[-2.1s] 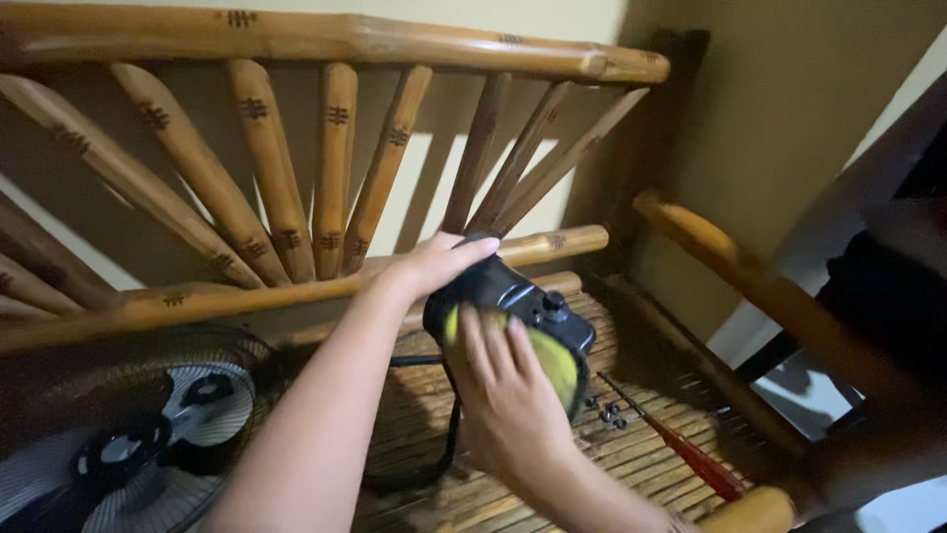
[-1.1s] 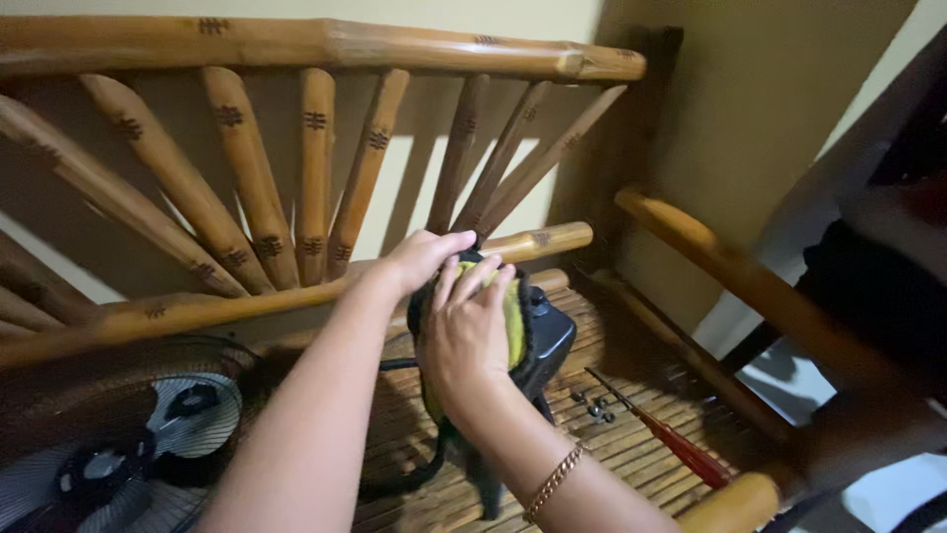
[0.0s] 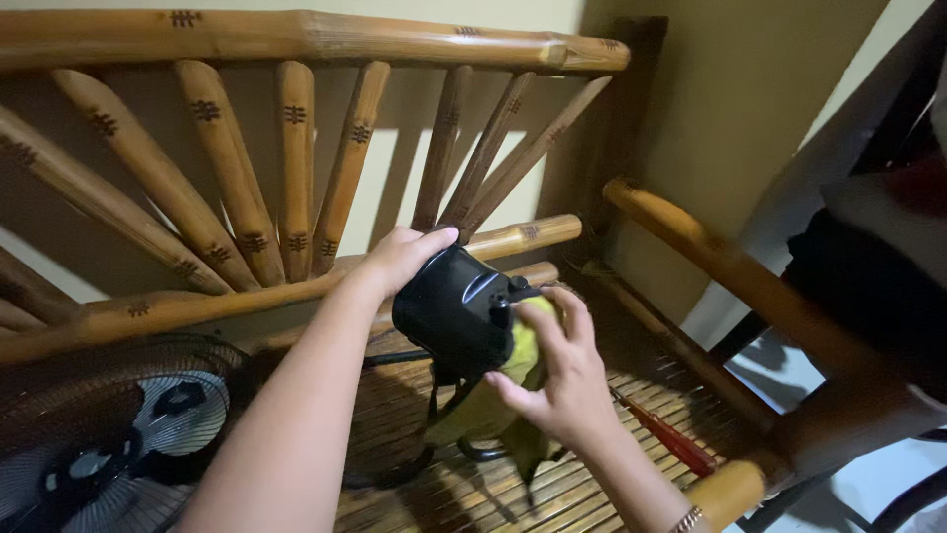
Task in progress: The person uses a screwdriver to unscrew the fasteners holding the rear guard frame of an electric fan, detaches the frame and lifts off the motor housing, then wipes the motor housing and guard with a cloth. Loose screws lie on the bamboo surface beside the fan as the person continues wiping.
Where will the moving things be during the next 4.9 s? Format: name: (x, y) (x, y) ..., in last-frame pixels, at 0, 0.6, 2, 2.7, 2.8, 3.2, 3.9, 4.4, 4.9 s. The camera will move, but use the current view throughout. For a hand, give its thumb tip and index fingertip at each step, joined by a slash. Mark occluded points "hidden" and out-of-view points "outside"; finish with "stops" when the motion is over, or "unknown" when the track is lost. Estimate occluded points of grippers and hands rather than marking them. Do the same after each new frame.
black fan motor housing on stand: (456, 311) (472, 312) (441, 300) (473, 314) (470, 310) (467, 260) (414, 321) (507, 298) (474, 301)
yellow and gray cloth: (503, 378) (498, 382) (501, 356) (511, 406) (512, 405) (516, 365) (481, 330) (464, 329) (525, 381)
left hand: (452, 234)/(445, 265) (442, 253)/(442, 259) (432, 236)/(431, 251) (391, 338)/(369, 322) (438, 386)/(430, 383) (447, 366)/(450, 398) (402, 442)/(423, 477) (385, 432)/(423, 453) (414, 408)/(445, 468)
right hand: (493, 381)/(522, 311) (484, 393)/(545, 297) (521, 270)/(506, 273) (529, 351)/(514, 351) (529, 351)/(520, 345) (560, 318)/(532, 318) (450, 337)/(473, 289) (388, 394)/(384, 359) (559, 392)/(516, 361)

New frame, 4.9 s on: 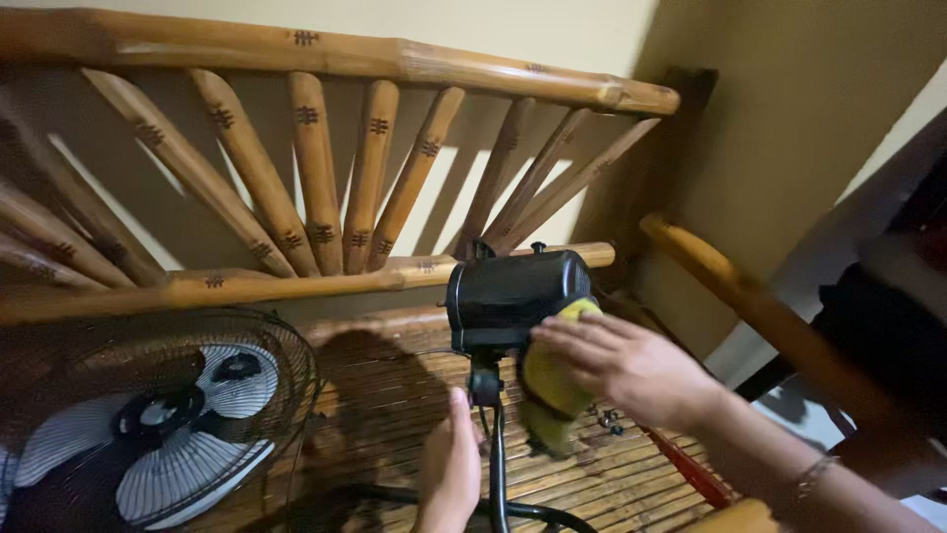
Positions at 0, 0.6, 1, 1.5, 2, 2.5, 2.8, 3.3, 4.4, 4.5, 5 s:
black fan motor housing on stand: (512, 301) (484, 331) (464, 304) (496, 284) (497, 282) (502, 282) (489, 277) (497, 290) (517, 295) (508, 296) (532, 293)
yellow and gray cloth: (556, 373) (555, 263) (516, 273) (580, 410) (515, 324) (509, 347) (550, 298) (559, 277) (601, 253) (586, 250) (503, 347)
left hand: (451, 389)/(472, 449) (459, 366)/(480, 424) (455, 357)/(475, 392) (458, 361)/(466, 389) (467, 366)/(466, 402) (469, 368)/(467, 402) (470, 370)/(471, 402) (462, 373)/(469, 406) (506, 408)/(478, 428) (512, 423)/(478, 429) (459, 368)/(486, 424)
right hand: (585, 386)/(550, 354) (471, 308)/(481, 268) (534, 333)/(494, 323) (584, 348)/(593, 340) (512, 362)/(499, 333) (527, 351)/(524, 326) (522, 328)/(525, 289) (561, 273)/(569, 235) (574, 268)/(577, 241) (566, 281)/(561, 259) (493, 386)/(479, 350)

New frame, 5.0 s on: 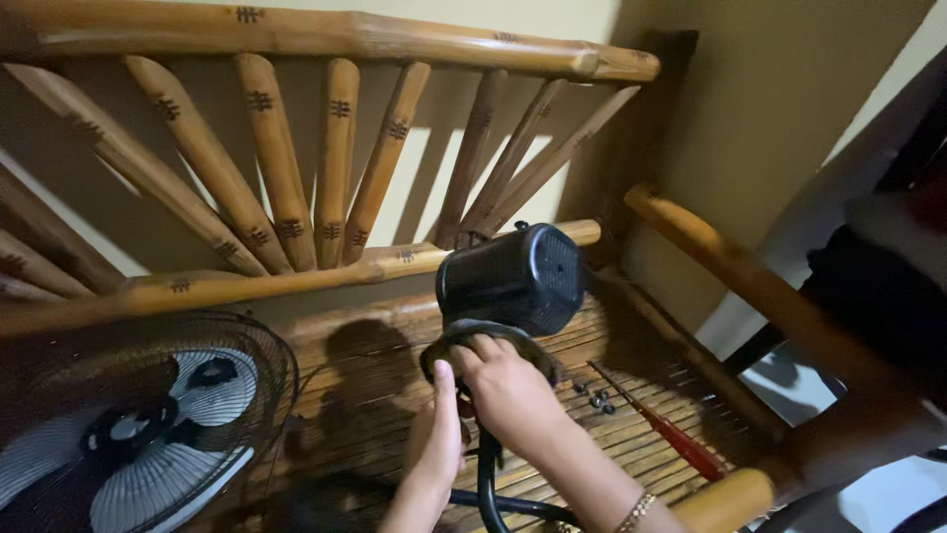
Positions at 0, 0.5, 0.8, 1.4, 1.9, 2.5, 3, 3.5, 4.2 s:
black fan motor housing on stand: (509, 281) (501, 283) (497, 279) (494, 282) (490, 277) (481, 278) (480, 277) (479, 278) (468, 279)
yellow and gray cloth: (481, 341) (466, 355) (439, 346) (454, 347) (459, 350) (499, 394) (476, 376) (457, 341) (527, 361)
left hand: (436, 365)/(469, 421) (435, 362)/(466, 415) (430, 361)/(466, 414) (438, 363)/(469, 423) (417, 362)/(462, 408) (417, 368)/(455, 414) (427, 367)/(454, 417) (423, 365)/(460, 413) (437, 369)/(443, 422)
right hand: (472, 383)/(455, 345) (481, 390)/(471, 376) (462, 380)/(449, 345) (451, 367)/(472, 338) (444, 393)/(437, 371) (529, 356)/(517, 360) (482, 364)/(476, 365) (457, 375)/(454, 354) (556, 320)/(555, 310)

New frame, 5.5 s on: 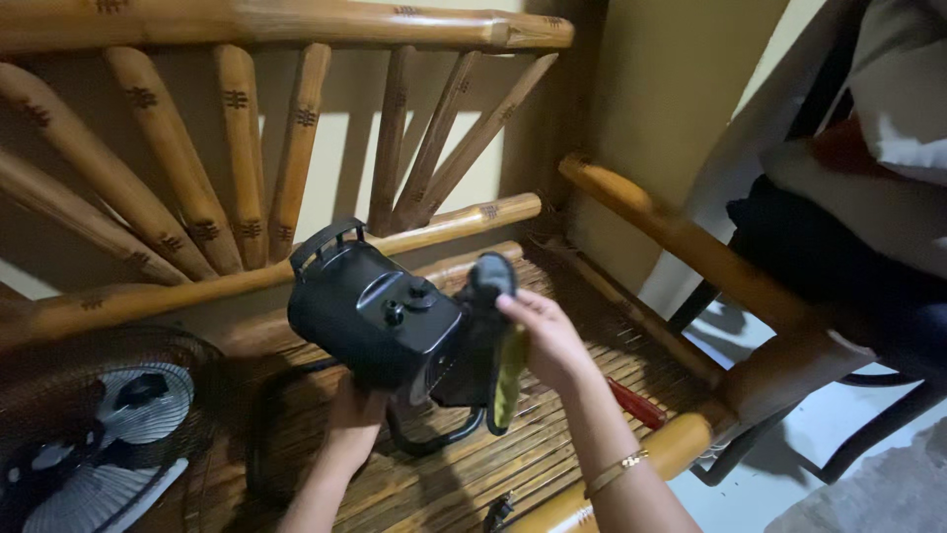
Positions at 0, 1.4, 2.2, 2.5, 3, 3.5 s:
black fan motor housing on stand: (377, 318) (381, 307) (366, 312) (350, 324) (343, 316) (299, 325)
yellow and gray cloth: (488, 348) (446, 380) (463, 346) (421, 421) (430, 336) (437, 385)
left hand: (391, 382)/(385, 378) (381, 227)/(350, 241) (375, 303)/(289, 260) (348, 355)/(290, 300) (399, 368)/(262, 325) (262, 351)/(196, 295)
right hand: (502, 304)/(489, 299) (418, 353)/(435, 288) (506, 310)/(475, 307) (444, 385)/(405, 338) (398, 259)/(378, 263) (426, 323)/(408, 324)

